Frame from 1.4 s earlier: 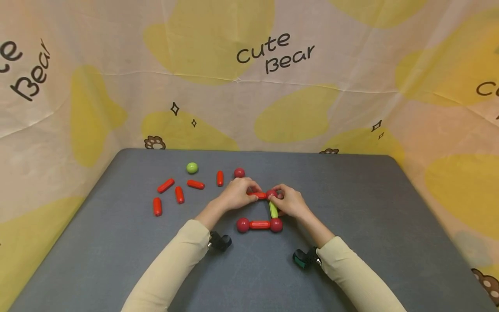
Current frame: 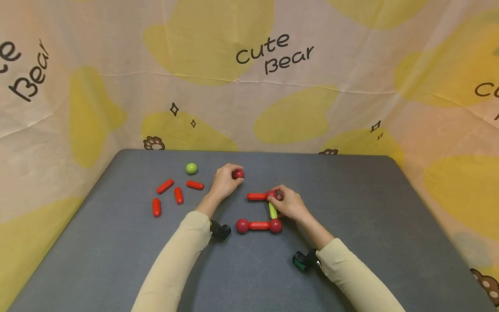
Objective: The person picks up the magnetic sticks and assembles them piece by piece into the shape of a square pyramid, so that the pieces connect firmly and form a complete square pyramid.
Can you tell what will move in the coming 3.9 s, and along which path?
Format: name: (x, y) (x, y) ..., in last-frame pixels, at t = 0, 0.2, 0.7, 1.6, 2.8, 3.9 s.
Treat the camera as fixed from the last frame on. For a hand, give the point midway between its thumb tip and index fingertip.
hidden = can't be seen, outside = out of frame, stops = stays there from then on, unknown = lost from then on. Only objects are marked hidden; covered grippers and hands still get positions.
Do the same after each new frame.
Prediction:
red magnetic ball: (239, 175) (238, 175) (241, 179) (240, 195) stops
left hand: (240, 173) (239, 174) (240, 178) (240, 195) (240, 194) (222, 175)

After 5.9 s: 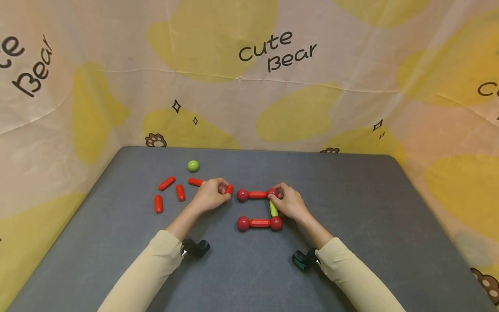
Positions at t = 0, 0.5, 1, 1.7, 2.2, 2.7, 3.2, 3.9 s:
red magnetic stick: (228, 191) (233, 202) (238, 205) (242, 206) stops
left hand: (227, 192) (231, 199) (236, 204) (239, 204) (239, 205) (240, 204) (231, 196) (206, 177)

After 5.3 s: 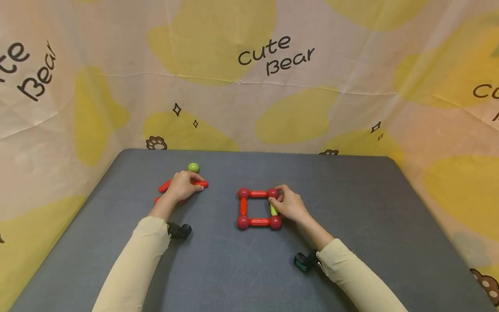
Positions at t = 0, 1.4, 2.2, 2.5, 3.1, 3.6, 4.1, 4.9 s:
red magnetic stick: (200, 184) (230, 193) (242, 210) (243, 213) (243, 214) (243, 214) (243, 214) (260, 215)
left hand: (200, 184) (229, 196) (241, 212) (242, 215) (236, 213) (235, 193) (243, 192) (240, 199)
right hand: (270, 195) (270, 195) (270, 195) (270, 195) (274, 195) (274, 211) (271, 213) (277, 203)

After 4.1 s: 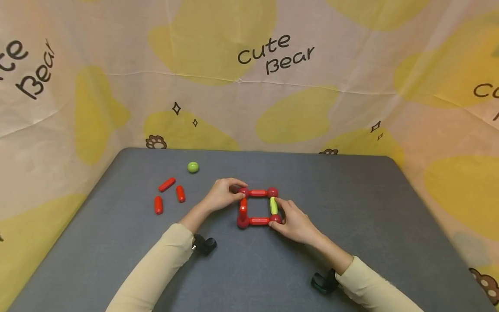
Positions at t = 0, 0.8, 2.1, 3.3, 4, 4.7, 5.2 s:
red magnetic ball: (243, 192) (240, 197) (239, 205) stops
red magnetic stick: (243, 204) (248, 210) (252, 213) stops
red magnetic stick: (242, 213) (259, 214) (266, 214) stops
red magnetic stick: (180, 193) (180, 193) (180, 193) (181, 193) (186, 192) (195, 191) (207, 193)
left hand: (243, 191) (240, 198) (224, 195) (180, 187) (185, 191) (193, 193) (205, 194)
right hand: (270, 212) (276, 203) (276, 198) stops

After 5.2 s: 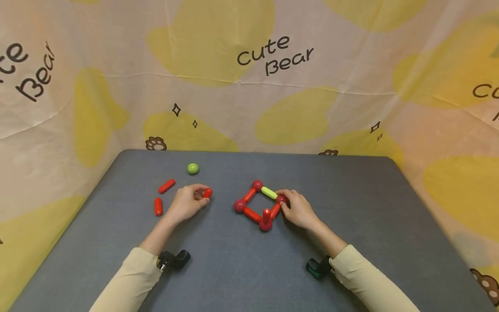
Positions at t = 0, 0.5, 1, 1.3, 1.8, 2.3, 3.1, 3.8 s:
red magnetic ball: (239, 206) (239, 206) (239, 206) (239, 206) (239, 206) (239, 209) (246, 219) (248, 222)
red magnetic stick: (253, 215) (253, 215) (253, 215) (253, 215) (253, 215) (253, 216) (262, 218) (264, 218)
red magnetic stick: (267, 216) (267, 216) (267, 216) (267, 216) (267, 216) (269, 214) (279, 209) (281, 208)
red magnetic stick: (207, 194) (228, 195) (240, 195) (240, 196) (240, 197) (239, 200) (246, 210) (249, 213)
left hand: (205, 195) (227, 196) (238, 196) (238, 198) (239, 201) (238, 208) (243, 219) (237, 209)
right hand: (276, 199) (276, 199) (276, 199) (276, 199) (276, 198) (274, 195) (269, 188) (277, 194)

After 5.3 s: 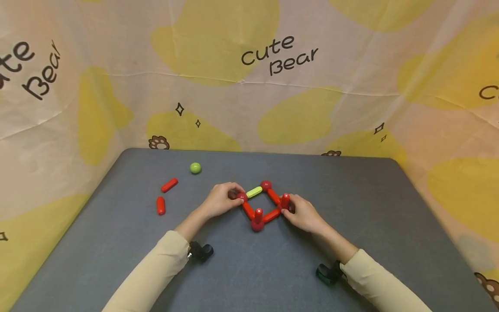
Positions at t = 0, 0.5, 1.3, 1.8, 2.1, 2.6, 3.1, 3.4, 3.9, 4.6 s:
red magnetic stick: (285, 201) (284, 194) stops
red magnetic stick: (161, 205) (161, 205) (161, 205) (161, 205) (161, 205) (161, 205) (161, 206) (161, 206) (163, 203) (189, 191)
left hand: (241, 198) (239, 204) (232, 203) (204, 194) (187, 190) (159, 189) (158, 199) (160, 202) (160, 198) (188, 191)
right hand: (280, 209) (277, 200) stops

